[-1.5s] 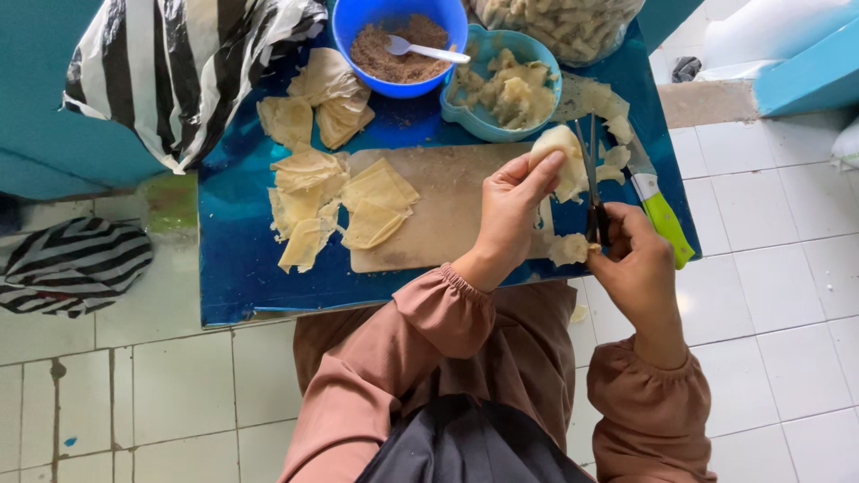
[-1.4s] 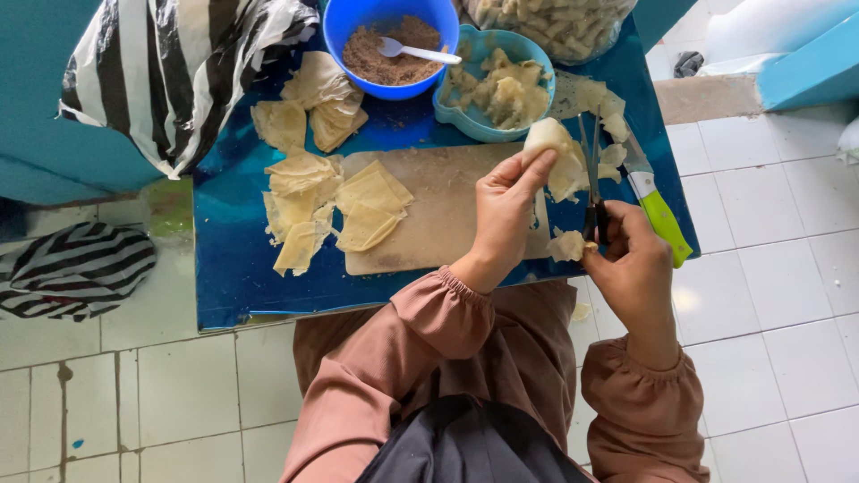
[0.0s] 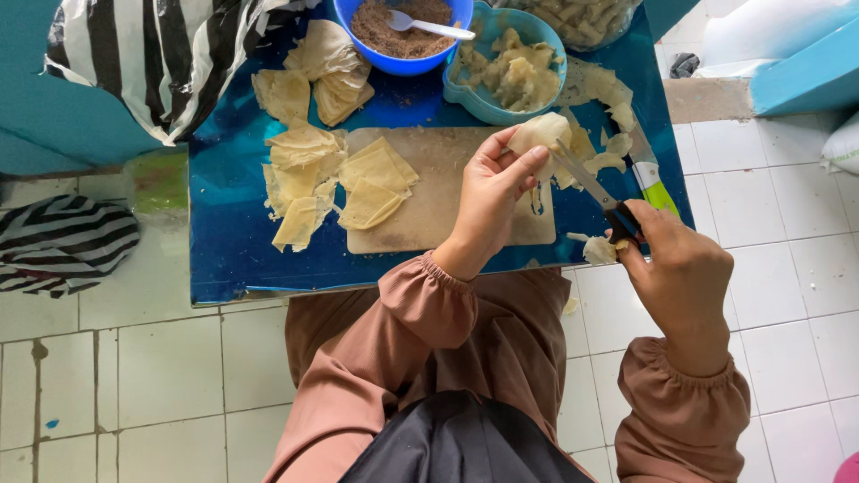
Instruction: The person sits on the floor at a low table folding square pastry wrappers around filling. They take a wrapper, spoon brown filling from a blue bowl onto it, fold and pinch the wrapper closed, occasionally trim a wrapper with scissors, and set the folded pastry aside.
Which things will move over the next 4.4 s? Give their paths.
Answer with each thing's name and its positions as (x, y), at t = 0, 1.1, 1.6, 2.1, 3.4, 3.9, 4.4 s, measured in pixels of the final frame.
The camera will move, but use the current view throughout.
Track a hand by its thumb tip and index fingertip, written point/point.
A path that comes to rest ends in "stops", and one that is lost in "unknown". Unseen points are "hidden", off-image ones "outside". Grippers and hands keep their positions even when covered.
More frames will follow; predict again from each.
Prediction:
black and orange scissors: (607, 201) (588, 194) (582, 199) (582, 203) (578, 210) (569, 223) (597, 202)
pale square pastry wrapper: (540, 134) (524, 134) (521, 139) (525, 141) (529, 141) (526, 144) (513, 128)
small torn wrapper scrap: (599, 250) (582, 240) (580, 245) (579, 247) (574, 254) (568, 270) (614, 248)
left hand: (543, 143)/(537, 117) (523, 144)/(515, 119) (525, 145)/(515, 121) (530, 150)/(520, 125) (532, 157)/(522, 126) (532, 155)/(522, 123) (516, 137)/(507, 105)
right hand: (612, 236)/(629, 207) (589, 219)/(606, 197) (585, 225)/(599, 205) (585, 227)/(601, 211) (572, 241)/(591, 217) (573, 260)/(569, 236) (598, 242)/(589, 226)

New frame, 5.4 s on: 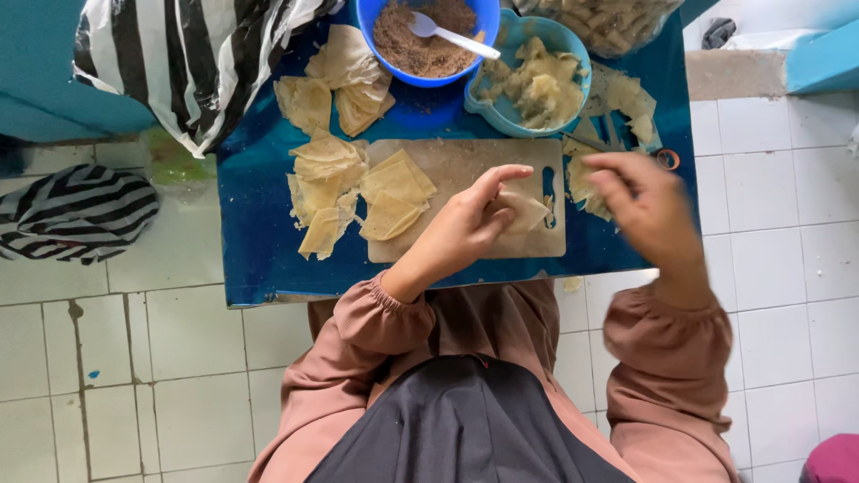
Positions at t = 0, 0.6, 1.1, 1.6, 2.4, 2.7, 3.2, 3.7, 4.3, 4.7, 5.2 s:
pale square pastry wrapper: (523, 211) (482, 199) stops
small torn wrapper scrap: hidden hidden (634, 171) (526, 225) (494, 233) (489, 230) (482, 222) (483, 211) stops
left hand: (510, 217)/(525, 171) (476, 211)/(471, 205) (523, 217)/(526, 205) (521, 217)/(541, 210) (483, 244)/(478, 239) (485, 260)/(471, 213) (467, 233)/(468, 214) (456, 218)/(455, 217) (471, 211)/(463, 206) (469, 206)/(459, 192) (476, 214)/(457, 199)
right hand: (595, 186)/(587, 173) (544, 188)/(545, 178) (657, 183)/(654, 182) (565, 232)/(565, 216) (509, 225)/(502, 223) (512, 227)/(504, 223) (500, 219)/(499, 199) (542, 173)/(534, 162) (528, 136)/(535, 125) (525, 134)/(527, 124) (527, 200)/(483, 174)

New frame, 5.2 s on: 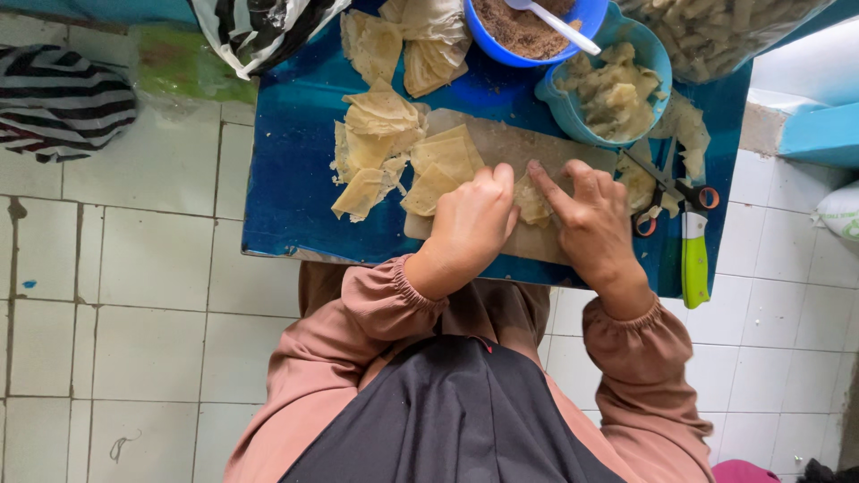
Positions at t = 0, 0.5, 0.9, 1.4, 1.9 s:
white plastic spoon: (553, 20) (553, 20) (553, 20) outside outside
left hand: (515, 207)/(501, 188) (512, 201)/(504, 186) (514, 204)/(511, 194) (520, 217)/(524, 193) (528, 211)/(524, 185)
right hand: (570, 205)/(535, 169) (573, 212)/(533, 175) (613, 95)/(620, 73) outside outside

